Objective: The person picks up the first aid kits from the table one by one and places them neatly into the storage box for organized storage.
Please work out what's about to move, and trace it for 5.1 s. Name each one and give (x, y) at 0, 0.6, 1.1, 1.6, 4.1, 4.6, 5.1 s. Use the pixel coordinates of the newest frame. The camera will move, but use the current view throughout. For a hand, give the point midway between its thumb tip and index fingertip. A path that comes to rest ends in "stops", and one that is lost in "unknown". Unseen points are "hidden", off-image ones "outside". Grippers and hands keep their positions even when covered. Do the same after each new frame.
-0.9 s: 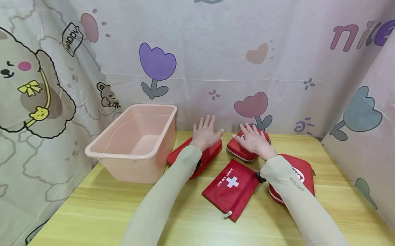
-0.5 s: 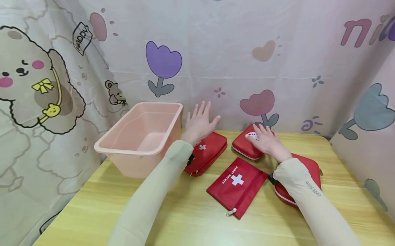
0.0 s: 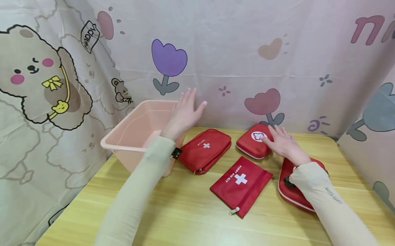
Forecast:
large red hard-shell first aid case: (301, 183) (301, 183) (301, 183) (301, 183) (297, 176) stops
left hand: (196, 93) (126, 92) (108, 113) unknown
right hand: (263, 133) (282, 137) (291, 144) (303, 156) (303, 176) (307, 178) (312, 175)

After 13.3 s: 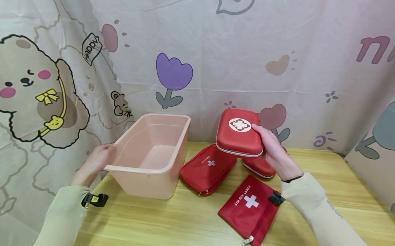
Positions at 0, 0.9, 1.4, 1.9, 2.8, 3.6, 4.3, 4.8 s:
large red hard-shell first aid case: (239, 132) (222, 129) (213, 128) (203, 127) (185, 126) (172, 124) (163, 124) (161, 127)
right hand: (250, 125) (233, 123) (223, 122) (212, 119) (196, 117) (180, 115) (172, 115) (169, 116)

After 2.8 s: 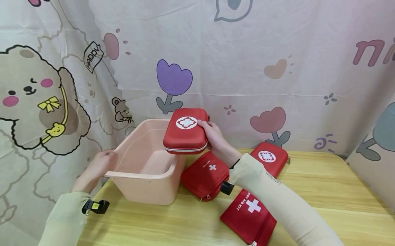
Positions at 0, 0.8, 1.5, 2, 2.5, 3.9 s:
large red hard-shell first aid case: (186, 130) (173, 128) (164, 129) (162, 131) (158, 133) (150, 142)
right hand: (196, 121) (180, 119) (172, 119) (170, 121) (166, 122) (153, 131)

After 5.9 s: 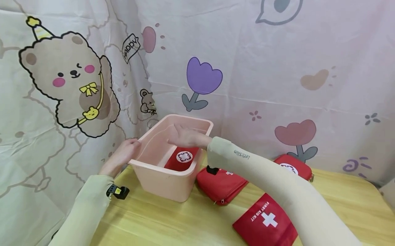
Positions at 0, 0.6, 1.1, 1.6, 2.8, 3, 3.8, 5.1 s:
right hand: (166, 134) (182, 138) (191, 140) (208, 143) (254, 157) (260, 158) unknown

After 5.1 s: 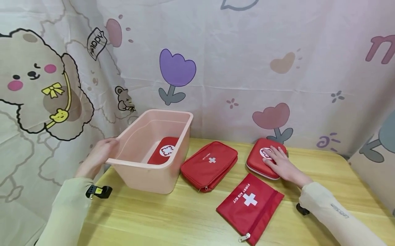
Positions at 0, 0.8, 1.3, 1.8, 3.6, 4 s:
right hand: (262, 157) (266, 157) (267, 158) (273, 152) (275, 157) (277, 156)

